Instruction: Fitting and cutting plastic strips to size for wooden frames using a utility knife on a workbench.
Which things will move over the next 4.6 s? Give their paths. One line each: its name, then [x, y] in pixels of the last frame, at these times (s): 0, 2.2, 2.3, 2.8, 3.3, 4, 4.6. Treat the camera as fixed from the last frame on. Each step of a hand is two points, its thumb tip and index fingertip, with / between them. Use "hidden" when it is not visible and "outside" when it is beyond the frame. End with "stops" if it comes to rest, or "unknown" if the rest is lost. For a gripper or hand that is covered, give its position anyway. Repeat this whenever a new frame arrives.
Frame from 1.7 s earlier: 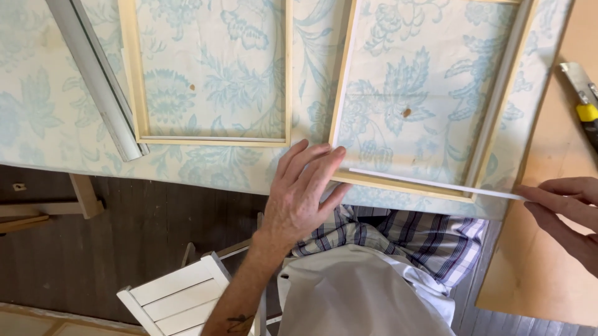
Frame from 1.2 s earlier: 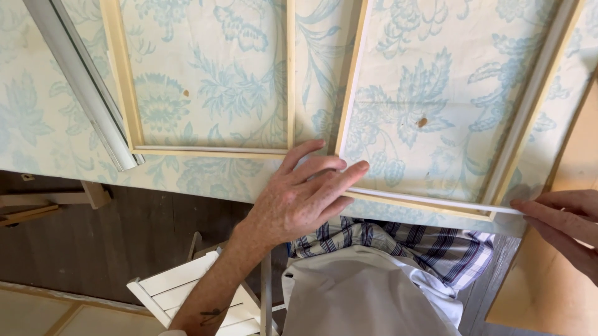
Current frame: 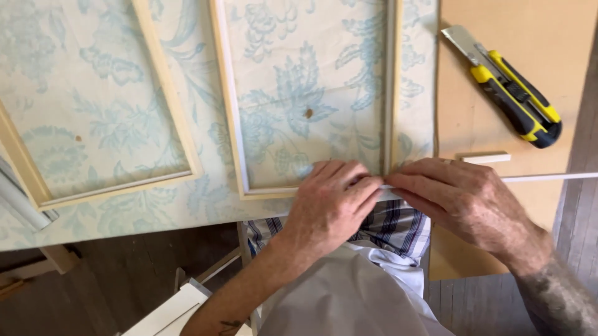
yellow and black utility knife: [505, 89] hidden [425, 251] [404, 249] stops
long white plastic strip: [486, 181] [481, 179] [480, 179] [468, 178] stops
left hand: [378, 195]/[376, 179] [381, 190]/[381, 183] [381, 189]/[380, 182] [372, 184]/[377, 184] [373, 187]/[378, 182] [372, 185]/[376, 184] [369, 183]/[375, 184]

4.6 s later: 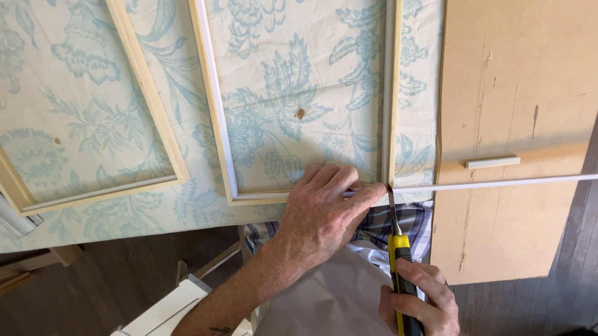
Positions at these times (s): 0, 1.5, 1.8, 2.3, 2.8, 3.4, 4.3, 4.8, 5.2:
yellow and black utility knife: [401, 255] [490, 218] [530, 218] [499, 220] [485, 203] [487, 203] [474, 198] [475, 200] [478, 203]
long white plastic strip: [472, 185] [564, 100] [581, 100] [574, 137] [564, 136] [582, 133] [586, 138] [565, 131] [574, 134]
short white plastic offcut: [492, 162] [492, 162] [491, 71] [493, 65] stops
left hand: [369, 187]/[375, 189] [425, 163]/[429, 153] [407, 185]/[409, 176] [461, 156]/[474, 153] [460, 150]/[478, 154] [465, 148]/[481, 154] [455, 151]/[476, 138] [447, 143]/[482, 138] [446, 153]/[481, 142]
right hand: [383, 291]/[392, 300] [511, 217]/[513, 198] [530, 218]/[554, 192] [480, 250]/[516, 222] [473, 235]/[502, 206] [474, 239]/[504, 204] [463, 236]/[486, 200] [463, 240]/[488, 202] [467, 241]/[486, 204]

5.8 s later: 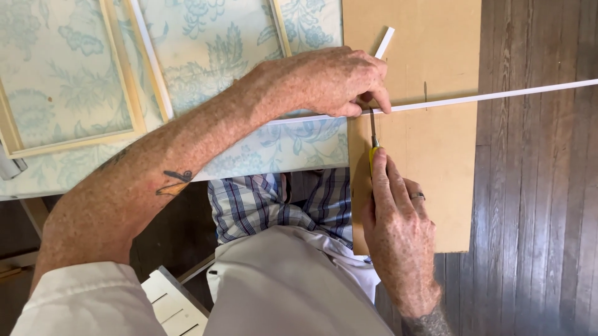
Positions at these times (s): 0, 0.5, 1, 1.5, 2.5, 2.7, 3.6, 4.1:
yellow and black utility knife: [376, 157] [376, 156] [377, 157] [377, 157] [376, 159] [377, 158] [399, 197] [369, 171]
long white plastic strip: [444, 103] [441, 103] [441, 103] [444, 103] [445, 103] [447, 104] [463, 99] [474, 94]
left hand: [358, 112]/[384, 110] [359, 108]/[382, 111] [359, 110]/[383, 111] [359, 111]/[384, 110] [359, 117]/[385, 109] [360, 117]/[385, 110] [364, 112]/[387, 109] [355, 106]/[371, 97]
right hand: [374, 194]/[380, 154] [375, 195]/[380, 153] [378, 197]/[381, 153] [381, 198]/[382, 153] [385, 201]/[382, 155] [383, 202]/[382, 152] [399, 236]/[411, 177] [374, 185]/[369, 151]

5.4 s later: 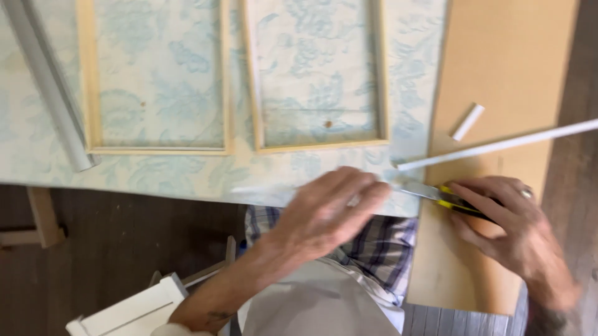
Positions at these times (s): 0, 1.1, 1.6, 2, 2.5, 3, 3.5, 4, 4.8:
yellow and black utility knife: [450, 200] [459, 203] [459, 203] [459, 203] [459, 203] [459, 203] [459, 203] [459, 203] [477, 268]
medium white plastic strip: [299, 189] [333, 139] [326, 139] [330, 136] [334, 137] [325, 142] [328, 140] [328, 136] [415, 193]
left hand: [376, 188]/[386, 190] [329, 141]/[335, 128] [327, 146]/[336, 132] [321, 139]/[336, 131] [329, 141]/[339, 132] [327, 144]/[331, 138] [331, 142]/[333, 137] [347, 146]/[349, 132] [451, 196]/[462, 199]
right hand: [455, 218]/[457, 187] [389, 135]/[379, 124] [387, 137]/[368, 121] [386, 138]/[364, 131] [381, 136]/[368, 137] [381, 139]/[365, 133] [386, 139]/[367, 133] [458, 188]/[456, 155] [466, 287]/[508, 257]

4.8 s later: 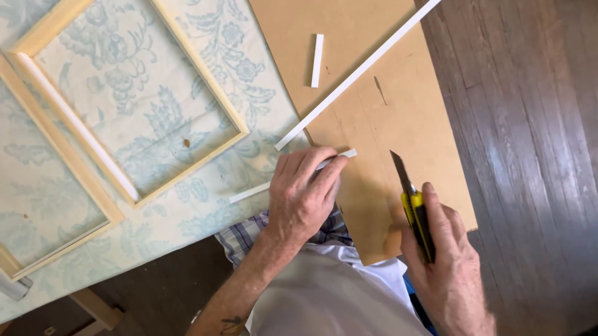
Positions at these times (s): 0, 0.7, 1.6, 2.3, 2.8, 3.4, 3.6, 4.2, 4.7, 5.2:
yellow and black utility knife: [414, 207] [375, 183] [374, 187] [373, 182] [372, 185] [375, 190] [377, 197] [380, 155] [408, 156] [408, 156]
medium white plastic strip: [294, 177] [297, 174] [310, 168] [309, 169] [309, 167] [308, 167] [307, 168] [247, 194] [175, 196] [212, 159]
left hand: [335, 159]/[344, 158] [342, 149]/[351, 147] [352, 150]/[358, 146] [352, 148]/[357, 145] [350, 146]/[356, 145] [348, 146]/[356, 144] [347, 147]/[357, 142] [288, 175]/[280, 160] [213, 165]/[201, 160] [220, 151]/[204, 142]
right hand: [406, 234]/[430, 187] [384, 218]/[382, 176] [384, 223]/[376, 177] [385, 213]/[374, 167] [385, 217]/[375, 173] [386, 222]/[378, 178] [391, 237]/[381, 186] [386, 179]/[375, 141] [239, 166]/[221, 150] [252, 125]/[239, 115]

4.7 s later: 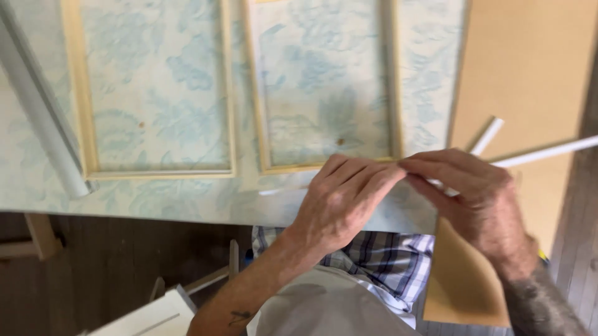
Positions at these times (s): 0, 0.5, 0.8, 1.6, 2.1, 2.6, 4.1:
medium white plastic strip: [332, 181] [345, 160] [340, 160] [328, 164] stops
left hand: [388, 173]/[402, 168] [363, 158]/[367, 147] [353, 162]/[361, 148] [340, 166]/[351, 155] [341, 173]/[349, 159] [335, 173]/[344, 160] [302, 170]/[309, 164]
right hand: [409, 185]/[407, 165] [406, 153]/[400, 139] [400, 151]/[390, 139] [400, 168]/[373, 150] [396, 163]/[378, 149] [394, 176]/[377, 158] [392, 174]/[383, 158]

